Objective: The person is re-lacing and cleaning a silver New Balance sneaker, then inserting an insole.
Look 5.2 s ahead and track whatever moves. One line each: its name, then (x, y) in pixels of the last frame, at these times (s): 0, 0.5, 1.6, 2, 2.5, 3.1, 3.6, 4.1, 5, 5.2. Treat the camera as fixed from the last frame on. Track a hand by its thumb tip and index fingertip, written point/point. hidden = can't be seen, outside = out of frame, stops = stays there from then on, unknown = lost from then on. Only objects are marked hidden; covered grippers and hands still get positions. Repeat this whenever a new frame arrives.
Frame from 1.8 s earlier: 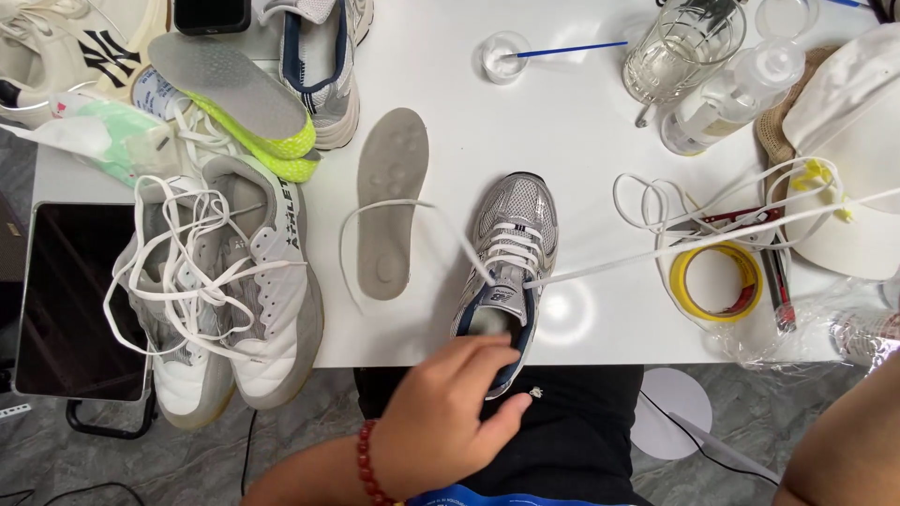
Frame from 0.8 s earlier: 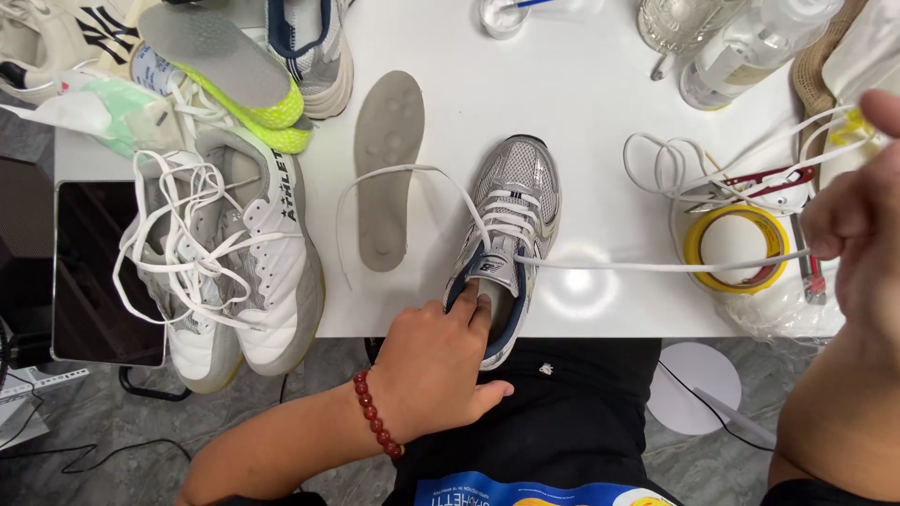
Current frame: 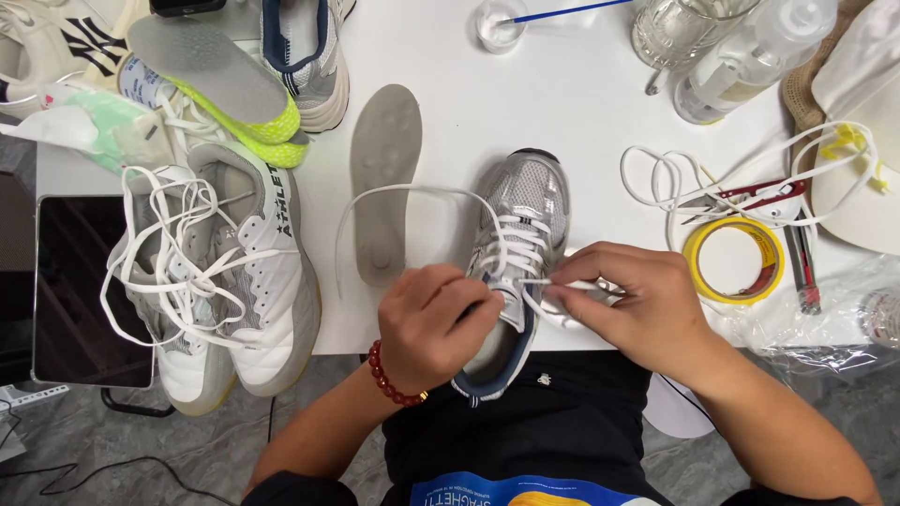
silver New Balance sneaker: (515, 261) (518, 260) (510, 262) (506, 263) (495, 257) (492, 264) stops
white shoelace: (517, 257) (523, 273) (521, 276) (518, 276) (498, 250) (493, 245) (492, 241) (492, 244) (486, 237) (490, 236)
left hand: (494, 297)/(494, 291) (508, 327)/(501, 325) (511, 322)/(503, 319) (503, 328)/(501, 328) (501, 298)/(499, 292) (484, 289)/(479, 271) (478, 277)/(476, 273) (471, 286)/(473, 271) (474, 278)/(469, 267) (481, 268)/(480, 259)
right hand: (557, 290)/(557, 280) (549, 313)/(553, 308) (542, 312)/(539, 310) (535, 314)/(529, 303) (524, 278)/(514, 256) (511, 279)/(496, 245) (514, 276)/(500, 246) (489, 326)/(500, 277) (504, 285)/(519, 231) (500, 286)/(516, 232)

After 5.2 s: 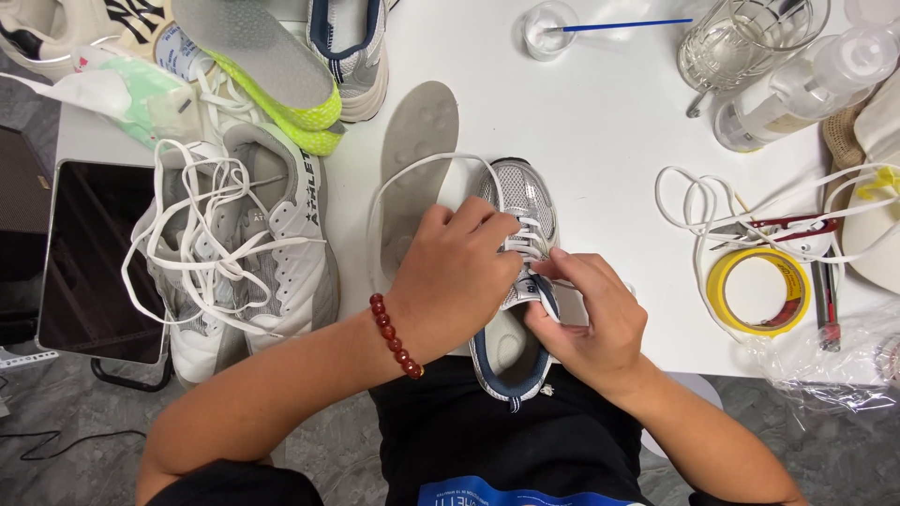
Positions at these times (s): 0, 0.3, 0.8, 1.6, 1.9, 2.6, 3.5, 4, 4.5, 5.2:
silver New Balance sneaker: (520, 274) (526, 278) (525, 274) (508, 268) (503, 273) (512, 270) (559, 246) (557, 249) (484, 284) (434, 265)
white shoelace: (525, 245) (537, 249) (535, 252) (501, 254) (489, 264) (514, 281) (559, 266) (563, 263) (530, 292) (493, 264)
left hand: (512, 276)/(512, 266) (511, 264)/(503, 266) (503, 261)/(503, 266) (253, 314)/(232, 303) (119, 385)/(90, 375) (511, 328)/(511, 306) (552, 358)/(528, 315) (502, 269)/(474, 207) (466, 203)/(514, 212) (346, 222)/(382, 177)
right hand: (528, 296)/(555, 244) (529, 294)/(560, 250) (532, 302)/(552, 265) (542, 298)/(566, 262) (540, 300)/(562, 261) (560, 324)/(584, 303) (592, 304)/(631, 293) (601, 298)/(641, 288) (600, 342)/(600, 292) (829, 501)/(819, 479)

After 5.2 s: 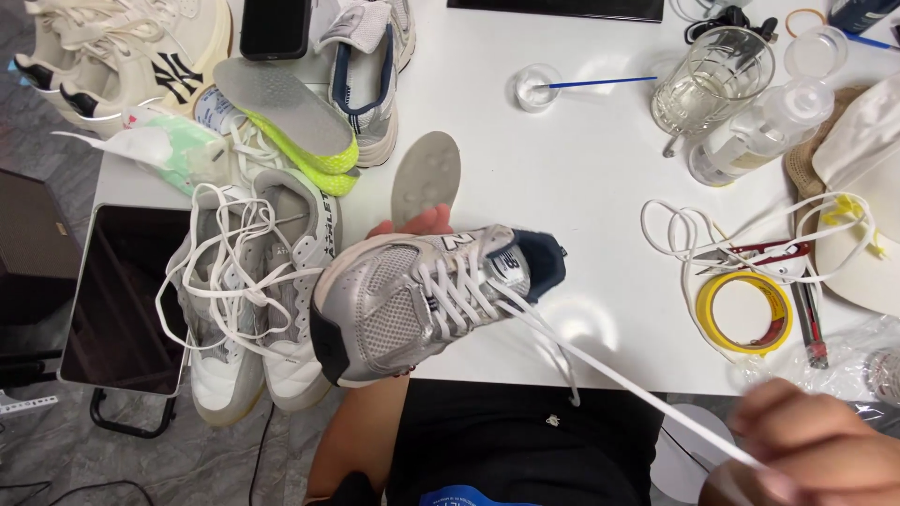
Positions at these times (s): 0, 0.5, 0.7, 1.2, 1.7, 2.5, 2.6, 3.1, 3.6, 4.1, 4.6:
silver New Balance sneaker: (439, 295) (431, 320) (462, 328) (534, 312) (517, 304) (522, 301) (525, 302) (526, 302) (532, 306) stops
white shoelace: (492, 295) (499, 318) (504, 336) (544, 332) (524, 326) (530, 320) (535, 323) (545, 327) (554, 326) (553, 331) (557, 323)
left hand: (361, 258)/(393, 218) (363, 320)/(377, 254) (403, 323)/(411, 267) (460, 298)/(454, 271) (522, 299)/(520, 277) (539, 298)/(525, 286) (541, 297)/(528, 289) (522, 323)/(519, 311) (531, 313)/(528, 309) (529, 308)/(528, 306) (528, 301)/(539, 307)
right hand: (814, 500)/(803, 481) (777, 379)/(722, 388) (571, 309)/(538, 306) (583, 283)/(571, 299) (545, 307)/(546, 305) (723, 330)/(703, 303) (587, 325)/(586, 293) (567, 318)/(563, 322) (573, 309)/(571, 306) (574, 324)/(571, 320) (662, 225)/(662, 222)

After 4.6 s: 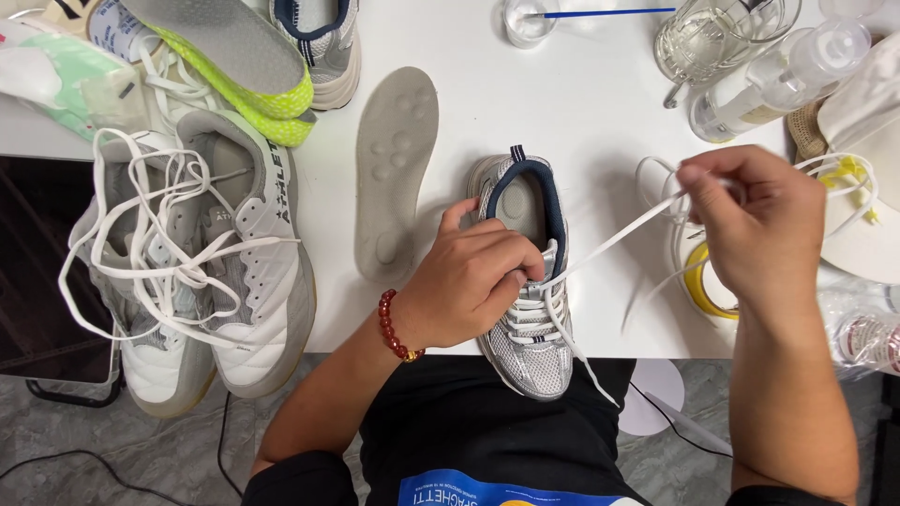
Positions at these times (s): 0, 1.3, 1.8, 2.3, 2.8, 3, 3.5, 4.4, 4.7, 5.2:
left hand: (518, 274)/(531, 281) (524, 264)/(546, 269) (525, 267)/(536, 271) (529, 275)/(542, 260) (524, 296)/(534, 271) (527, 294)/(531, 273) (529, 290)/(528, 281) (511, 298)/(519, 290) (508, 301)/(515, 304) (516, 304)/(520, 302)
right hand: (674, 184)/(673, 179) (890, 411)/(877, 399) (573, 311)/(576, 288) (577, 304)/(570, 287) (570, 300)/(565, 284) (569, 302)/(566, 287) (568, 305)/(559, 290) (548, 296)/(555, 261) (550, 297)/(558, 266) (550, 302)/(560, 270)

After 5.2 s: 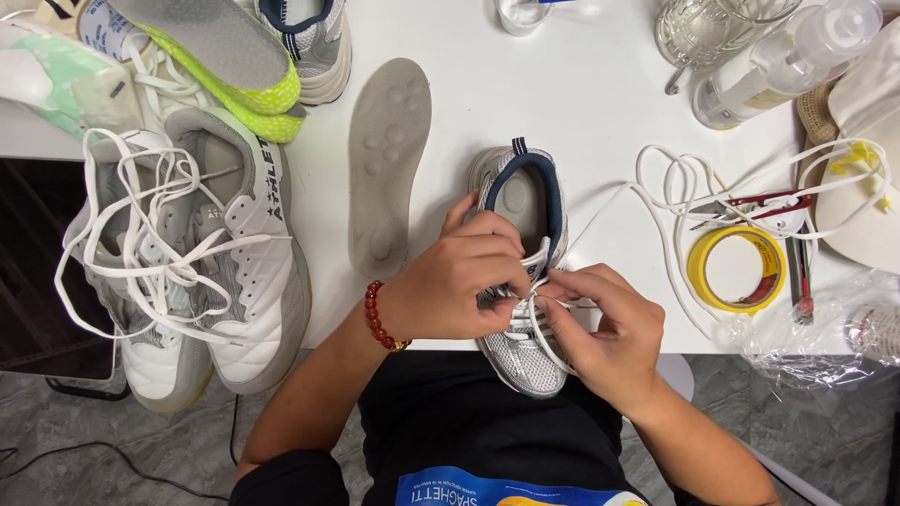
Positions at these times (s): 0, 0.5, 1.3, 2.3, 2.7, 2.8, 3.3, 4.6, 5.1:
white shoelace: (532, 302) (529, 303) (526, 303) (513, 307) (521, 306) (522, 305) (525, 302) (525, 302) (516, 301)
left hand: (511, 303)/(514, 301) (511, 299)/(502, 308) (297, 445)/(266, 441) (212, 456)/(205, 437) (508, 313)/(502, 306) (501, 314)/(499, 308) (522, 331)/(520, 323) (499, 315)/(501, 326) (488, 289)/(484, 276)
right hand: (545, 301)/(554, 269) (551, 302)/(547, 264) (604, 317)/(604, 278) (531, 314)/(550, 292) (534, 308)/(547, 292) (533, 307)/(548, 292) (534, 304)/(553, 286) (529, 264)/(517, 248) (524, 270)/(515, 250)

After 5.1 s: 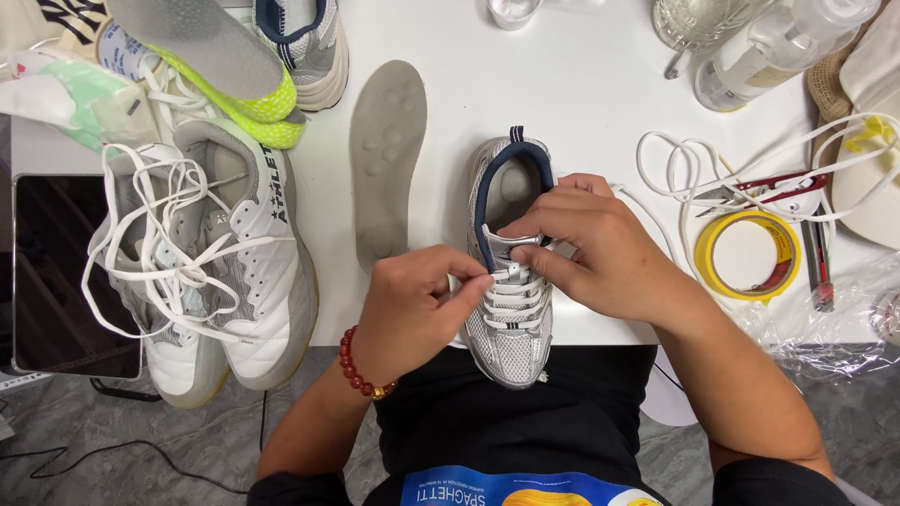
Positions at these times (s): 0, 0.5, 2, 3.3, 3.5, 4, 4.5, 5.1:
white shoelace: (512, 292) (508, 286) (509, 285) (525, 289) (527, 288) (530, 288) (527, 290) (523, 300)
left hand: (484, 281)/(479, 269) (475, 270)/(483, 250) (305, 241)/(299, 220) (523, 245)/(529, 242) (533, 254)/(538, 244) (539, 257)/(539, 246) (537, 260)/(540, 251) (531, 254)/(529, 250)
right hand: (517, 261)/(507, 242) (558, 277)/(556, 248) (819, 262)/(818, 248) (579, 275)/(589, 272) (573, 268)/(587, 267) (570, 267)/(583, 268) (577, 265)/(588, 251) (542, 291)/(544, 235)

